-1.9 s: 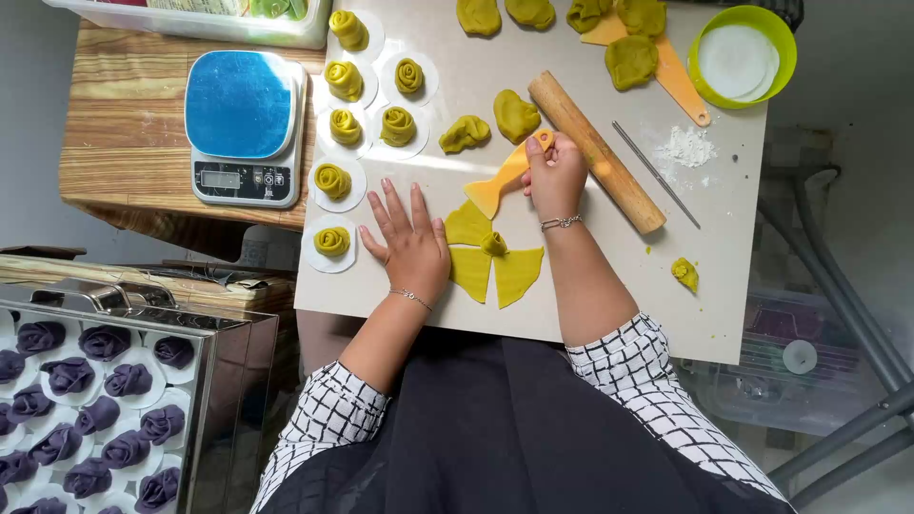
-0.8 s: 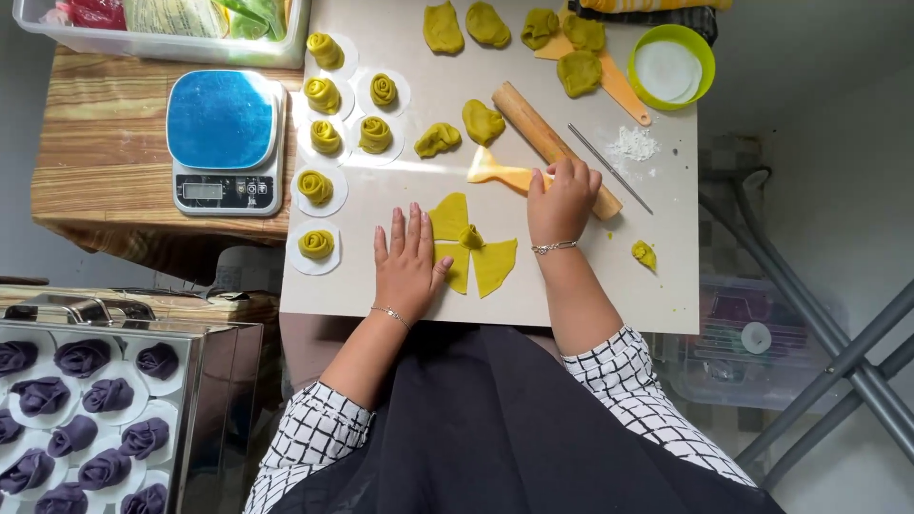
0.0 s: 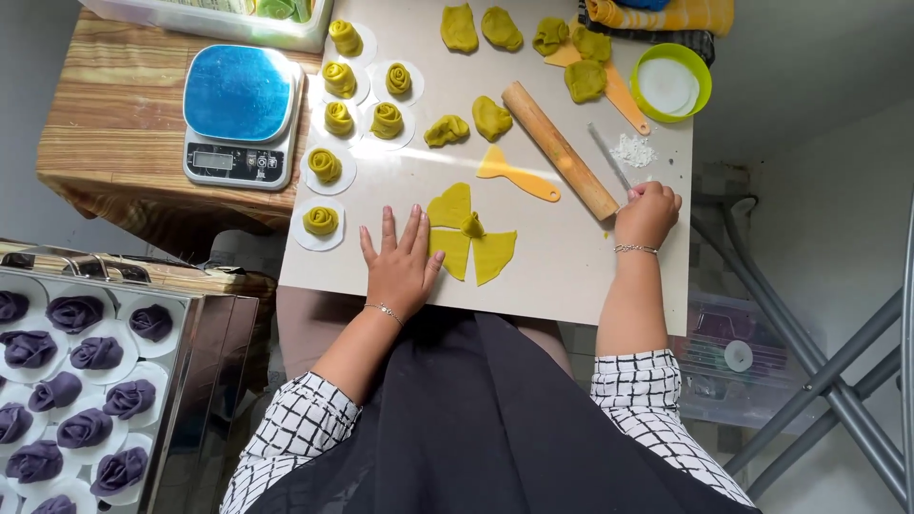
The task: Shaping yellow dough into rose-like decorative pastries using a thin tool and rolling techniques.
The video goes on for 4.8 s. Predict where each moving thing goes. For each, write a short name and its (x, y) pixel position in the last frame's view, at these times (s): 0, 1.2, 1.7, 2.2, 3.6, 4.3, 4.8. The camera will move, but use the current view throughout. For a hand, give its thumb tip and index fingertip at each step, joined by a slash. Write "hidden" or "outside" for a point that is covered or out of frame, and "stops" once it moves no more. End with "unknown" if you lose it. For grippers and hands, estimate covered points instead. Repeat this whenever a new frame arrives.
thin metal rod: (615, 167) (474, 236) (485, 235) (476, 231) (510, 230) (515, 247) (517, 241)
left hand: (442, 252)/(426, 218) (428, 251)/(412, 223) (428, 249)/(411, 223) (425, 249)/(408, 222) (434, 249)/(420, 220) (433, 251)/(424, 227) (439, 251)/(430, 225)
right hand: (634, 192)/(637, 195) (511, 258)/(496, 245) (534, 253)/(508, 238) (527, 244)/(501, 232) (549, 244)/(535, 239) (553, 264)/(542, 257) (555, 262)/(545, 255)

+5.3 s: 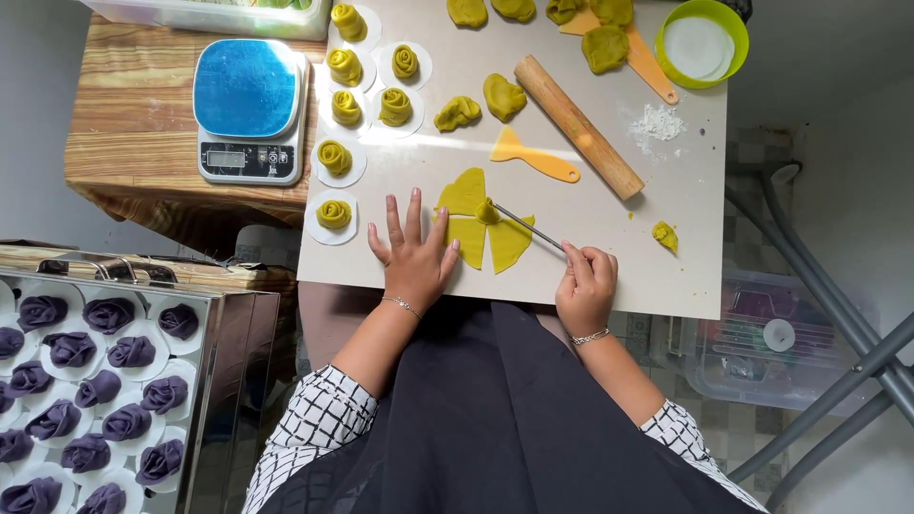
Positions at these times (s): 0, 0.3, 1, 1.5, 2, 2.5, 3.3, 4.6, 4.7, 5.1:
thin metal rod: (534, 231) (533, 232) (534, 232) (534, 234) (534, 234) (539, 234) (495, 235) (488, 235) stops
left hand: (456, 244)/(445, 213) (457, 242)/(438, 208) (459, 241)/(439, 204) (464, 244)/(444, 205) (467, 244)/(448, 205) (465, 245)/(438, 202) (476, 257)/(463, 214) (480, 259)/(471, 214) (479, 259)/(476, 213) (472, 255)/(469, 220)
right hand: (575, 255)/(565, 246) (574, 256)/(564, 247) (575, 257)/(564, 249) (576, 260)/(566, 250) (574, 259)/(565, 250) (579, 261)/(569, 250) (530, 257)/(514, 245) (527, 262)/(505, 240) (526, 263)/(504, 241) (522, 267)/(498, 248)

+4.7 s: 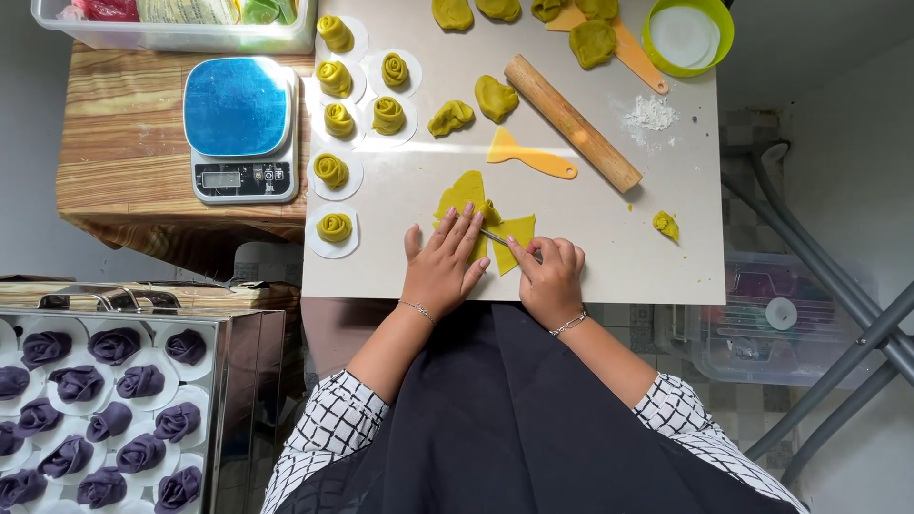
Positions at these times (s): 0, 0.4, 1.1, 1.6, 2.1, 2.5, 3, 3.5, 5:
thin metal rod: (493, 237) (488, 240) (489, 244) (483, 246) (480, 250) (491, 245) (479, 243) (473, 247) (465, 251)
left hand: (486, 261)/(479, 216) (479, 258)/(473, 223) (493, 266)/(473, 221) (490, 268)/(465, 230) (480, 274)/(461, 238) (482, 267)/(463, 222) (481, 267)/(478, 224) (469, 276)/(467, 234) (476, 275)/(462, 227)
right hand: (532, 261)/(509, 241) (529, 266)/(503, 249) (531, 268)/(507, 247) (525, 269)/(501, 259) (523, 280)/(502, 265) (522, 261)/(511, 245) (509, 272)/(495, 255) (506, 280)/(486, 264) (502, 282)/(485, 262)

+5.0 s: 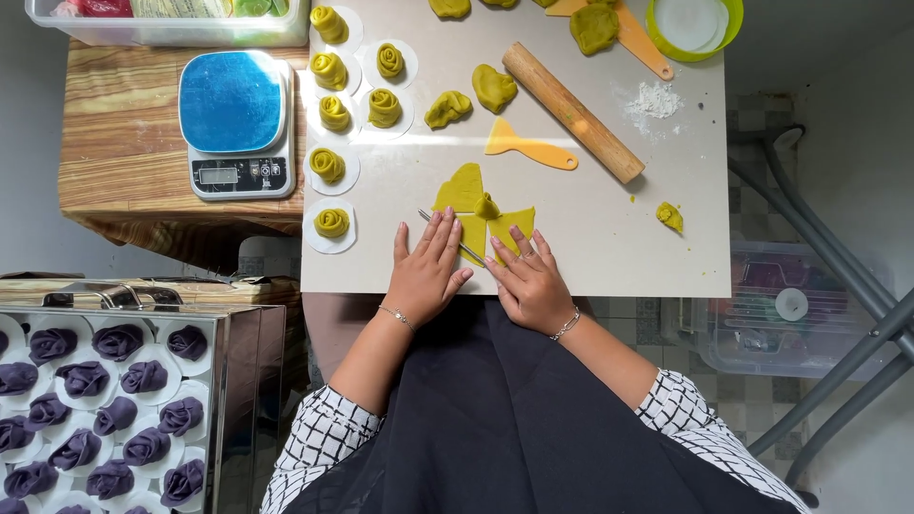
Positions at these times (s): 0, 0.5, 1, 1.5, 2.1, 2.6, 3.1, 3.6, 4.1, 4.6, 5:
thin metal rod: (463, 247) (457, 252) (451, 254) (488, 239) (485, 224) (478, 230) (475, 235) (470, 242) (467, 245) stops
left hand: (473, 271)/(460, 223) (462, 282)/(450, 235) (452, 291)/(440, 245) (469, 258)/(450, 212) (483, 250)/(474, 206) (468, 254)/(462, 216) (480, 266)/(469, 226) (474, 271)/(465, 231) (470, 274)/(460, 235) (468, 274)/(455, 240) (466, 277)/(462, 243)
right hand: (500, 278)/(482, 259) (494, 287)/(474, 272) (494, 289)/(480, 279) (525, 258)/(512, 247) (522, 260)/(507, 237) (513, 266)/(493, 247) (504, 272)/(486, 255) (499, 282)/(479, 266) (492, 281)/(481, 260) (492, 287)/(477, 268) (491, 291)/(476, 271)

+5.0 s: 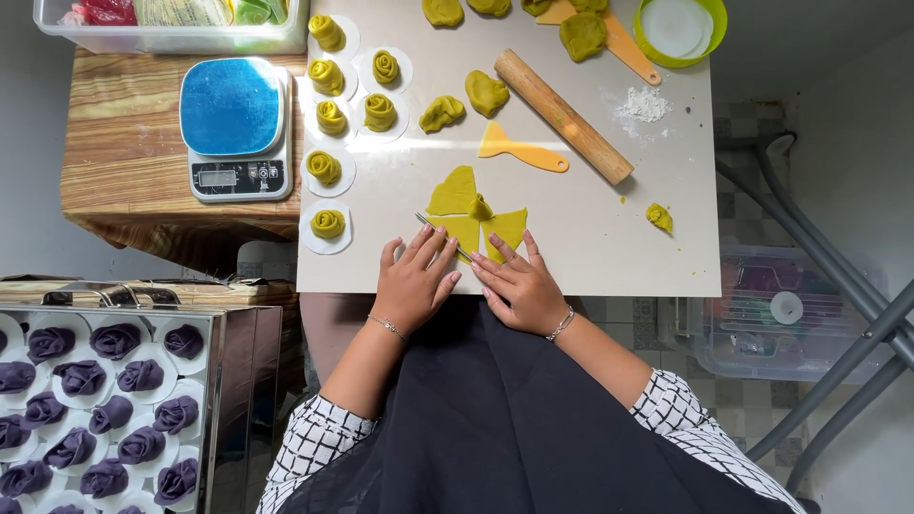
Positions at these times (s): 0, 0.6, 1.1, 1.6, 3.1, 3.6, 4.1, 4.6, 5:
thin metal rod: (457, 248) (453, 252) (451, 252) (452, 255) (471, 222) (471, 227) stops
left hand: (459, 275)/(455, 242) (450, 277)/(448, 247) (459, 276)/(448, 237) (454, 283)/(448, 243) (470, 248)/(465, 213) (468, 253)/(464, 218) stops
right hand: (484, 289)/(469, 269) (483, 293)/(465, 279) (484, 293)/(464, 279) (488, 285)/(479, 276) (502, 255)/(495, 233) (499, 261)/(491, 240) (498, 265)/(489, 245) (497, 270)/(487, 250) (493, 269)/(489, 240)

